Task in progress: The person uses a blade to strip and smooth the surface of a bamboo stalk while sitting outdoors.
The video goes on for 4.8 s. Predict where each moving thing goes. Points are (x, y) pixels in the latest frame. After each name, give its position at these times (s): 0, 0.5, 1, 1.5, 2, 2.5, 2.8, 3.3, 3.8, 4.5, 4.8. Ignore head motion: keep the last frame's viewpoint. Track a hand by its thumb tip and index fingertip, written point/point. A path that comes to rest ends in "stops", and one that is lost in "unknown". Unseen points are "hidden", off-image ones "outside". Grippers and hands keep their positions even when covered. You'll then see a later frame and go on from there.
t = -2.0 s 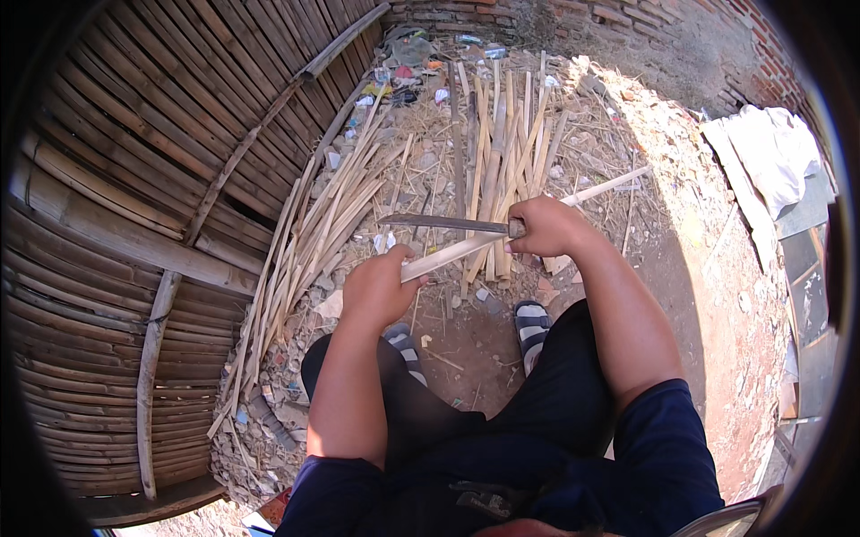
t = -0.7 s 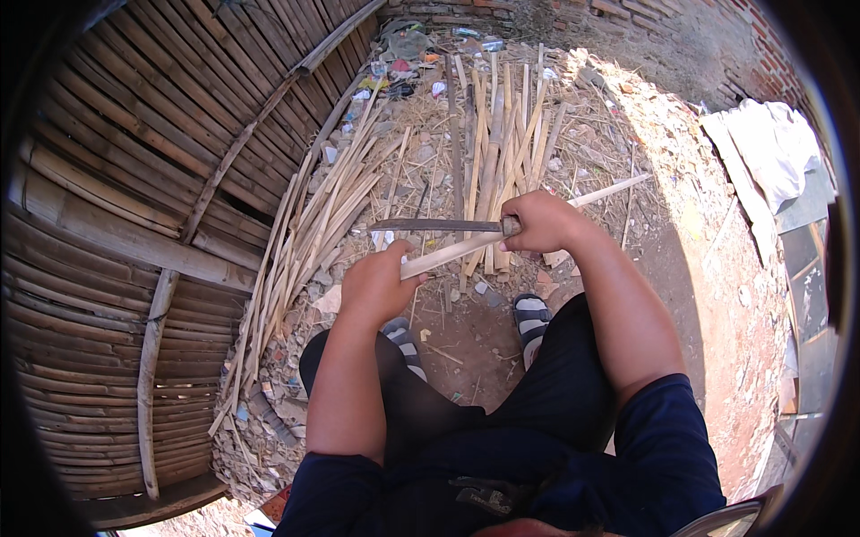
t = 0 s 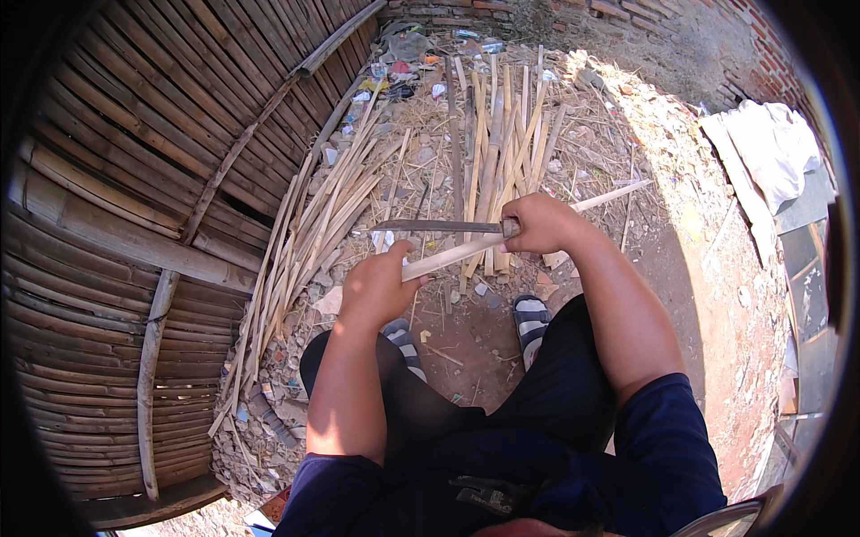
long metal machete: (453, 227) (452, 229) (452, 232) (450, 233) (451, 236) (450, 239) (450, 240) (450, 238) (445, 218) (440, 204) (436, 200)
long pale bamboo strip: (521, 230) (522, 229) (522, 231) (523, 233) (523, 235) (523, 240) (523, 241) (523, 241) (492, 203) (403, 122) (374, 118)

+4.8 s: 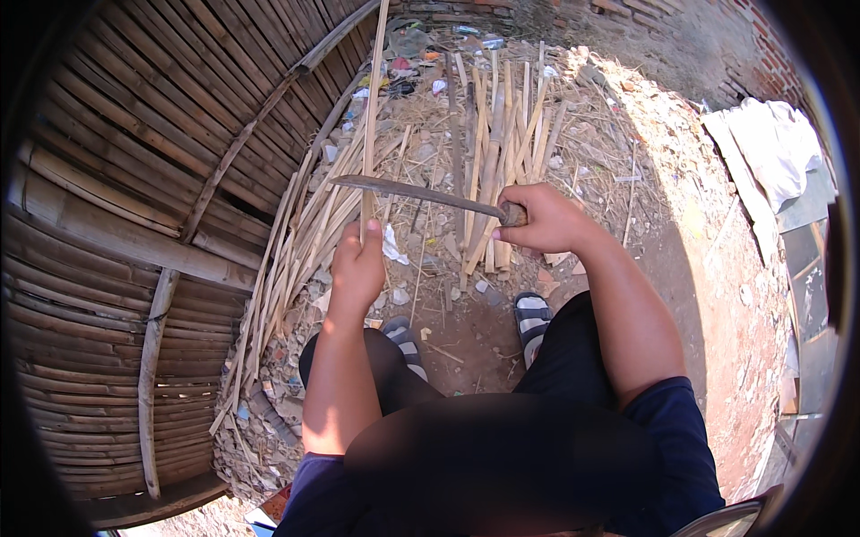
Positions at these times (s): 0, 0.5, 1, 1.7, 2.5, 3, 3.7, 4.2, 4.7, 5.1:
long metal machete: (435, 196) (425, 234) (419, 231) (440, 194) (435, 219) (443, 192) (442, 213) (485, 157) (516, 128) (442, 222)
long pale bamboo strip: (372, 114) (346, 115) (371, 117) (457, 111) (505, 114) (490, 112) (499, 107) (504, 111) (524, 120) (529, 145)
left hand: (374, 223)/(373, 234) (372, 214)/(379, 236) (391, 233)/(390, 233) (402, 232)/(387, 230) (405, 239)/(390, 234) (429, 246)/(413, 245) (432, 251)/(407, 248) (419, 244)/(398, 247) (415, 245)/(399, 239) (412, 251)/(396, 247)
right hand: (497, 237)/(507, 219) (494, 250)/(499, 228) (488, 244)/(495, 223) (506, 225)/(517, 203) (506, 235)/(511, 212) (508, 221)/(520, 202) (505, 235)/(515, 213) (531, 208)/(541, 188) (540, 189)/(554, 175) (508, 242)/(515, 217)

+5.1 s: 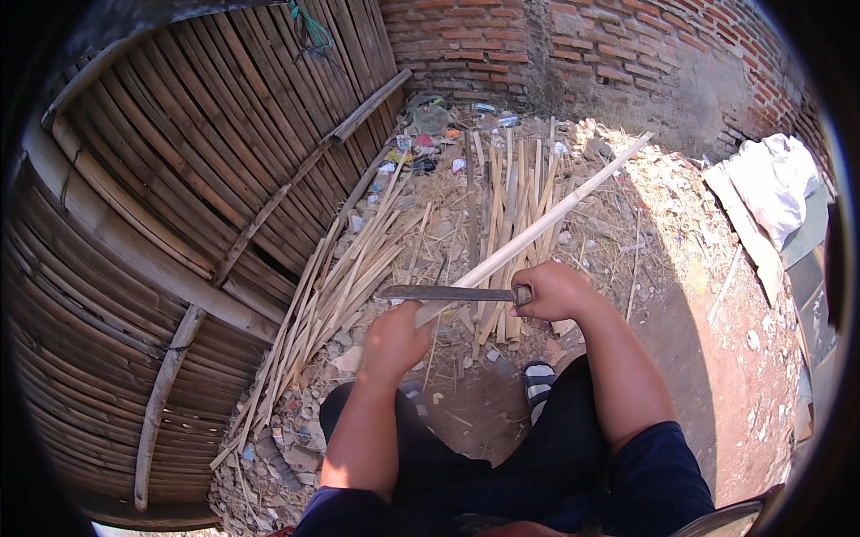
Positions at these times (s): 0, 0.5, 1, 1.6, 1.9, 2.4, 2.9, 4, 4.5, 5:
long metal machete: (461, 294) (498, 240) (535, 211) (517, 232) (501, 244) (523, 226) (475, 277) (479, 273) (477, 276) (475, 281)
long pale bamboo strip: (539, 226) (543, 223) (539, 223) (542, 226) (543, 231) (541, 229) (542, 243) (540, 247) (538, 253) (538, 259)
right hand: (518, 312)/(526, 290) (539, 286)/(549, 269) (552, 266)/(564, 253) (542, 278)/(555, 262) (539, 288)/(550, 269) (545, 275)/(555, 256) (524, 307)/(532, 287) (525, 307)/(535, 290) (524, 309)/(530, 288) (521, 312)/(527, 289)

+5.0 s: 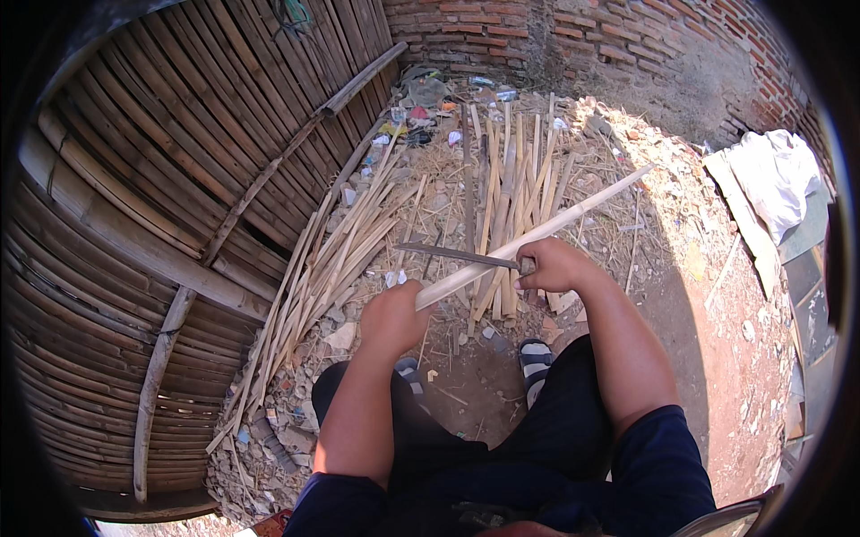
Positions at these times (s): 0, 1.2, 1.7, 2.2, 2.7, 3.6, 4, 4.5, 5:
long metal machete: (470, 256) (471, 260) (470, 255) (468, 254) (460, 256) (475, 237) (480, 230) (513, 197) (459, 258)
long pale bamboo strip: (536, 235) (533, 239) (533, 234) (537, 214) (535, 210) (537, 203) (538, 207) stops
right hand: (517, 289)/(523, 266) (517, 292)/(520, 267) (520, 285)/(524, 260) (520, 283)/(527, 261) (517, 283)/(524, 261) (523, 271)/(532, 251) (526, 271)/(532, 250) (540, 251)/(550, 234) (515, 284)/(518, 260)

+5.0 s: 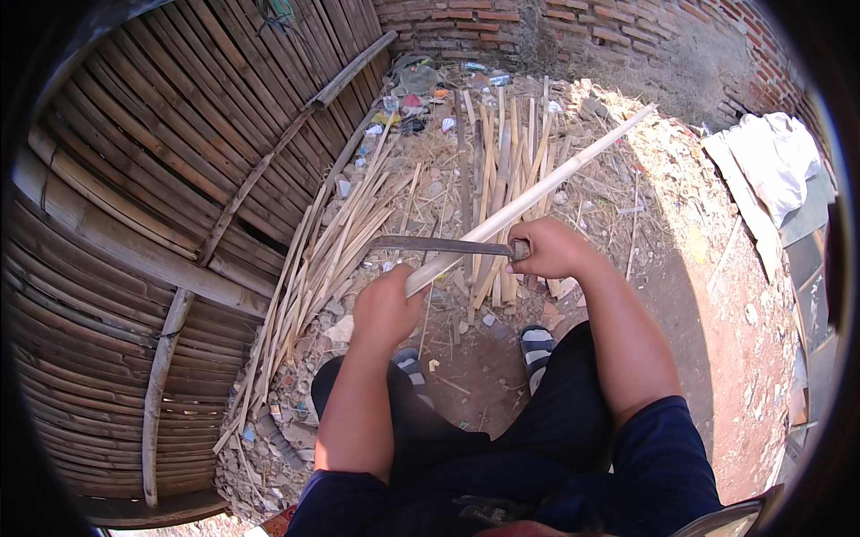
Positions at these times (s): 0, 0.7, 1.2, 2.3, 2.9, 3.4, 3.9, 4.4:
long metal machete: (456, 246) (457, 234) (512, 199) (478, 220) (471, 228) (471, 232) stops
long pale bamboo strip: (533, 195) (533, 194) (535, 196) (532, 207) (529, 216) (530, 217) stops
right hand: (513, 270)/(516, 246) (514, 266)/(520, 244) (533, 241)/(542, 222) (523, 259)/(531, 236) (521, 265)/(523, 239) (518, 267)/(522, 243) stops

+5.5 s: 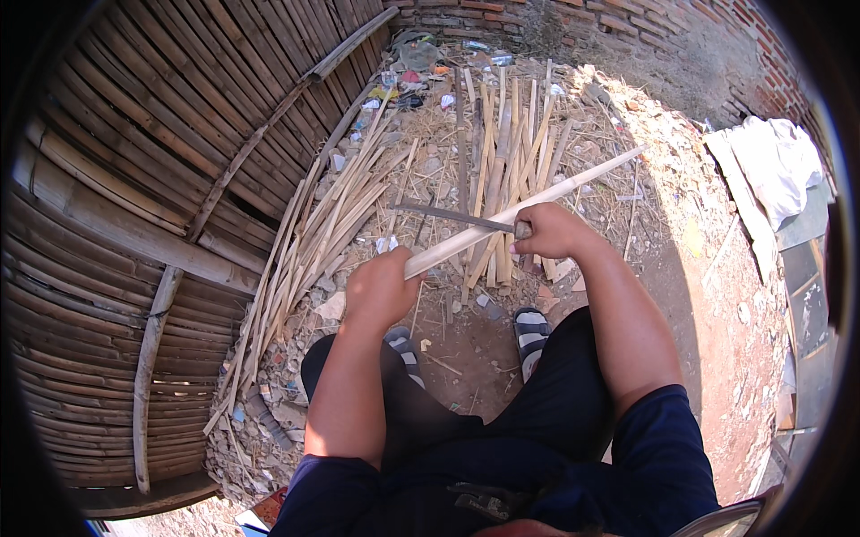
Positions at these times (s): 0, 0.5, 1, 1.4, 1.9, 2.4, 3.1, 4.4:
long metal machete: (468, 219) (468, 218) (468, 220) (469, 219) (467, 222) (466, 225) (467, 227) (484, 211)

